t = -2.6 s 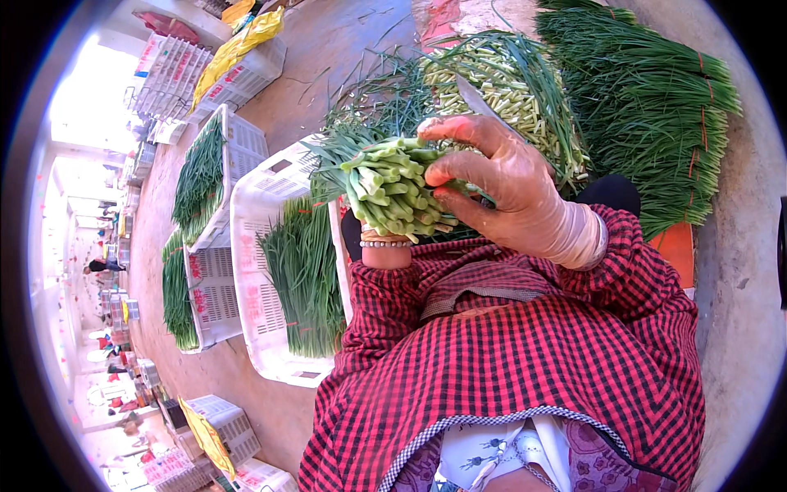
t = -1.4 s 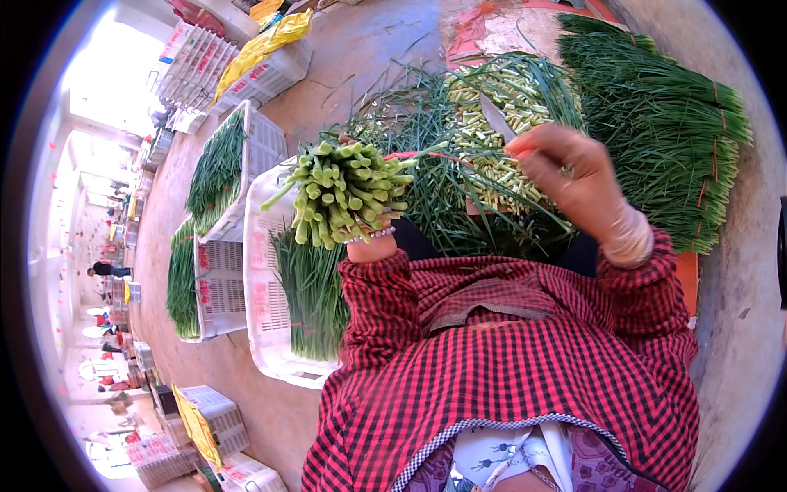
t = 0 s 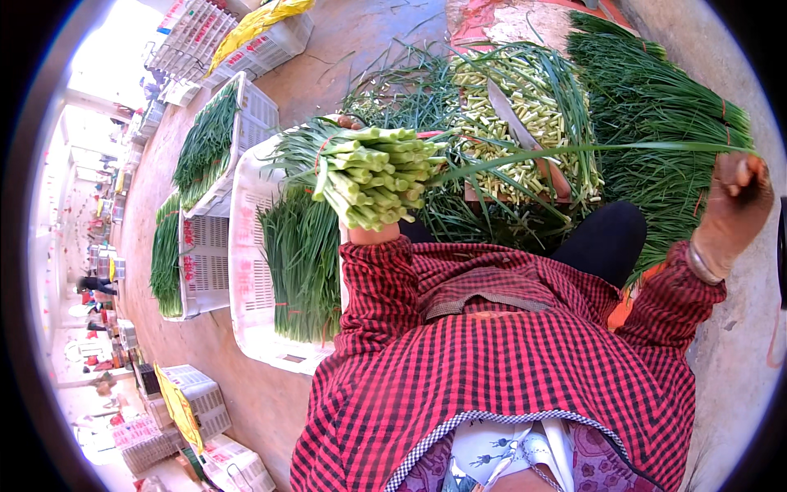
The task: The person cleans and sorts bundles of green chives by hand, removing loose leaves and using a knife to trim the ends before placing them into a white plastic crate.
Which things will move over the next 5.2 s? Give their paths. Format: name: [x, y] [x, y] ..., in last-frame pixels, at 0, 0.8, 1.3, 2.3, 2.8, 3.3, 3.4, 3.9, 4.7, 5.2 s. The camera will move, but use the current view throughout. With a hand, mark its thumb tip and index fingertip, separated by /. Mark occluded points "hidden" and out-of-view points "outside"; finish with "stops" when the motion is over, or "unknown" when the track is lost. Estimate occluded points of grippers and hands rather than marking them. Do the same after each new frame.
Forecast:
chive bundle with red band: [357, 170] [455, 106] [459, 101] [483, 151] [484, 149] [511, 139] [514, 132] [460, 91] [518, 171] [529, 182]
left hand: [323, 161]/[337, 132] [420, 125]/[433, 114] [454, 102]/[459, 92] [431, 117]/[450, 117] [425, 122]/[451, 121] [503, 157]/[501, 137] [507, 147]/[506, 131] [424, 95]/[448, 84] [418, 164]/[415, 118] [419, 147]/[435, 134]
right hand: [753, 166]/[745, 164] [494, 102]/[493, 86] [479, 191]/[509, 141] [542, 126]/[547, 107] [549, 140]/[549, 124] [531, 131]/[533, 105] [540, 127]/[541, 103] [475, 203]/[480, 144] [622, 197]/[615, 145] [627, 219]/[624, 169]

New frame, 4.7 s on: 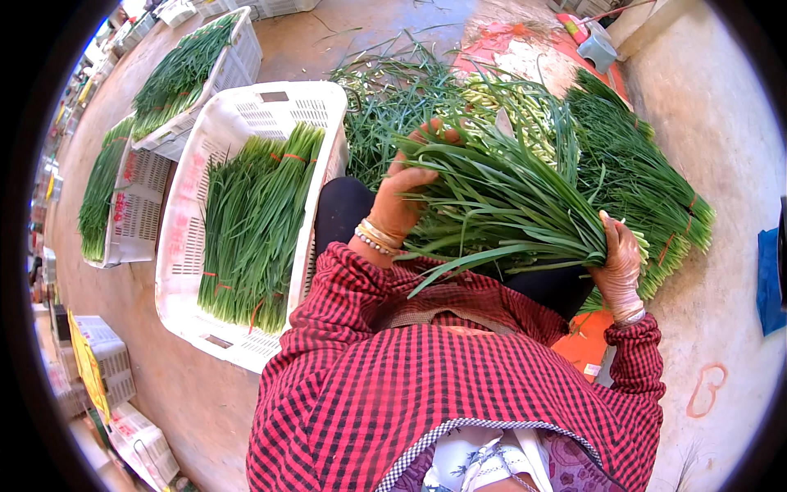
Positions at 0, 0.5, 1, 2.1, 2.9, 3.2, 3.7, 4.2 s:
chive bundle with red band: [516, 207] [521, 219] [557, 210] [542, 217] [540, 209] [546, 209] [532, 193] [502, 180]
left hand: [431, 169]/[440, 121] [431, 151]/[450, 144] [361, 138]/[392, 135] [522, 230]/[560, 183] [528, 186]/[528, 160] [495, 170]/[501, 164] [549, 204]/[533, 127] [517, 202]/[502, 147]
right hand: [591, 253]/[605, 210] [589, 273]/[604, 231] [593, 284]/[615, 243] [635, 214]/[622, 185] [563, 201]/[554, 177] [563, 197]/[556, 178] [529, 190]/[534, 155] [575, 155]/[569, 153]

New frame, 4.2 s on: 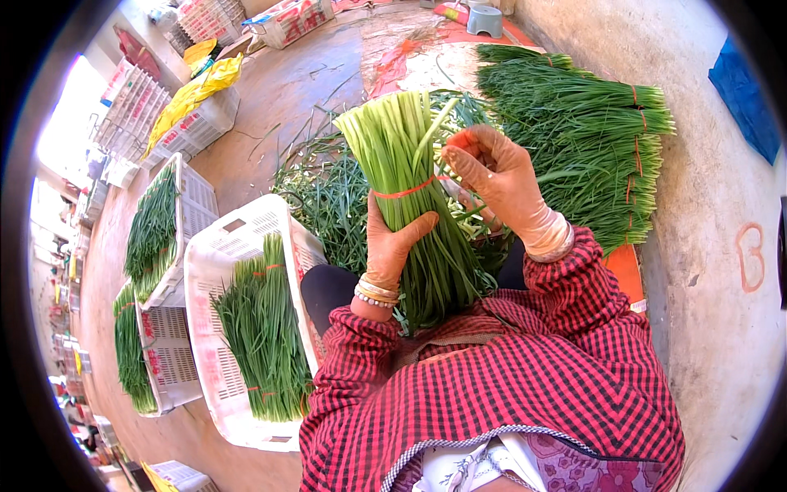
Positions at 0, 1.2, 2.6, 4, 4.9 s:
chive bundle with red band: [416, 209] [345, 212] [271, 297] hidden hidden
chive bundle with red band: hidden hidden hidden [616, 124] [582, 121]
left hand: [436, 220]/[403, 181] [349, 201]/[321, 172] [275, 290]/[260, 291] [281, 279]/[262, 276] [384, 147]/[380, 137]
right hand: [446, 155]/[448, 153] [686, 14]/outside [441, 236]/[451, 232] [634, 118]/[641, 134] [604, 139]/[596, 111]

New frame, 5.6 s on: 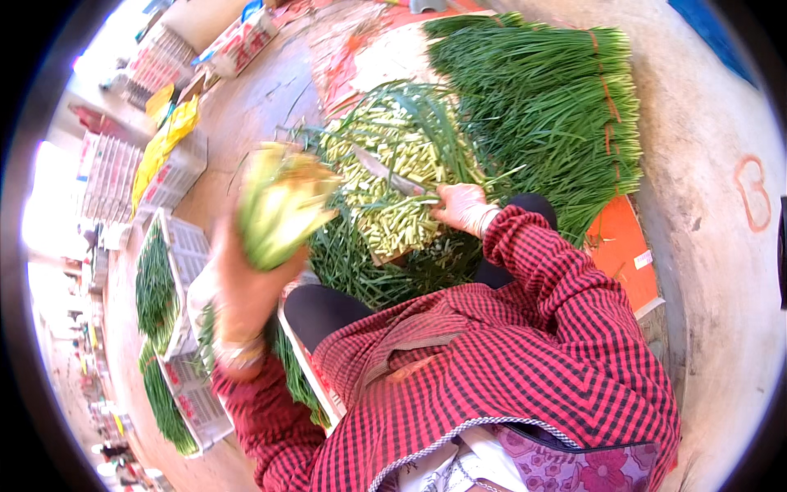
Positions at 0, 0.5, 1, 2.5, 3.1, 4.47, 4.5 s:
chive bundle with red band: [273, 228] [328, 257] [329, 259] [328, 254] [379, 205] [277, 281] [273, 283]
knife with wooden handle: [396, 180] [439, 138] [409, 197] [376, 186] hidden [387, 188] [387, 188]
left hand: [299, 249]/[253, 199] [393, 228]/[344, 186] [398, 221]/[353, 187] [388, 220]/[362, 204] [402, 262]/[377, 208] [234, 284]/[243, 258] [231, 284]/[240, 258]
right hand: [435, 211]/[444, 201] [458, 206]/[457, 187] [450, 234]/[451, 221] [413, 212]/[413, 195] [394, 177]/[375, 206] [497, 216]/[499, 210] [512, 204]/[512, 199]

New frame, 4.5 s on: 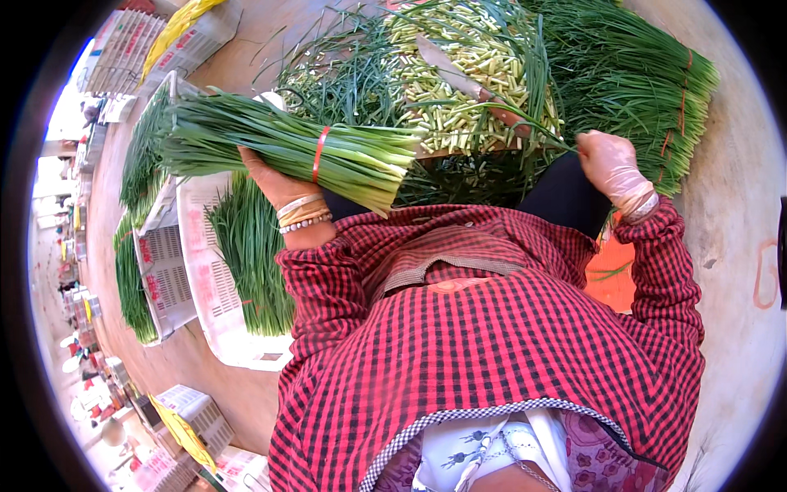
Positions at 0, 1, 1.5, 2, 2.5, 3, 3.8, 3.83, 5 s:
chive bundle with red band: [291, 148] [258, 182] [263, 177] [261, 180] [267, 177] [284, 164] [295, 150] [292, 151] [306, 150]
left hand: [240, 139]/[261, 111] [210, 207]/[216, 167] [209, 197]/[223, 147] [228, 195]/[239, 168] [235, 193]/[246, 157] [251, 180]/[266, 149] [257, 177]/[270, 148] [255, 179]/[268, 150] [274, 167]/[292, 138]
right hand: [581, 151]/[582, 146] [583, 129]/[590, 123] [387, 175]/[401, 165] [551, 143]/[553, 136] [356, 200]/[357, 172] [351, 172]/[347, 161] [471, 79]/[466, 82] [508, 65]/[500, 66] [369, 155]/[362, 138]

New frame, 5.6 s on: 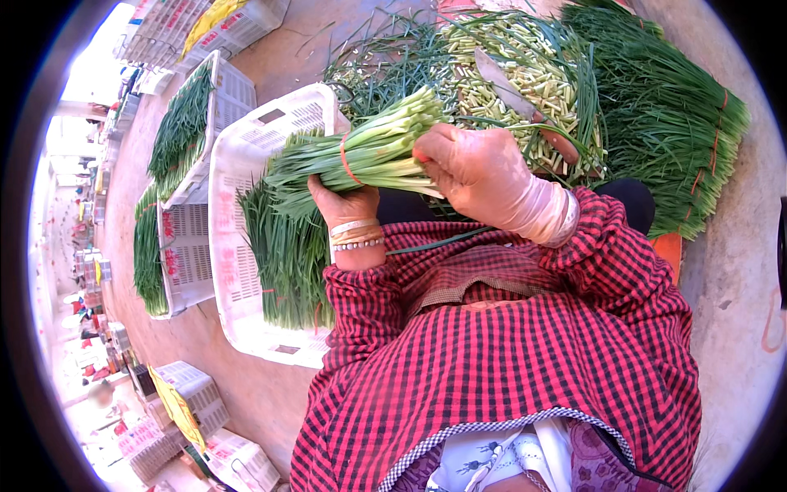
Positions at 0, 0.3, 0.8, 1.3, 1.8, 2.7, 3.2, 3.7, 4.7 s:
chive bundle with red band: [347, 156] [343, 153] [349, 154] [342, 168] [341, 169] [328, 174] [295, 184] [320, 180] [341, 168]
left hand: [309, 167]/[330, 139] [301, 164]/[321, 137] [307, 163]/[327, 138] [302, 167]/[318, 144] [305, 166]/[321, 146] [274, 184]/[284, 155] [263, 201]/[275, 173] [282, 193]/[295, 161] [300, 174]/[317, 144]
right hand: [428, 166]/[426, 157] [432, 160]/[438, 143] [425, 169]/[439, 157] [433, 189]/[446, 174] [439, 186]/[447, 172] [530, 247]/[546, 244] [695, 168]/[699, 169] [455, 175]/[438, 158] [433, 162]/[430, 154]

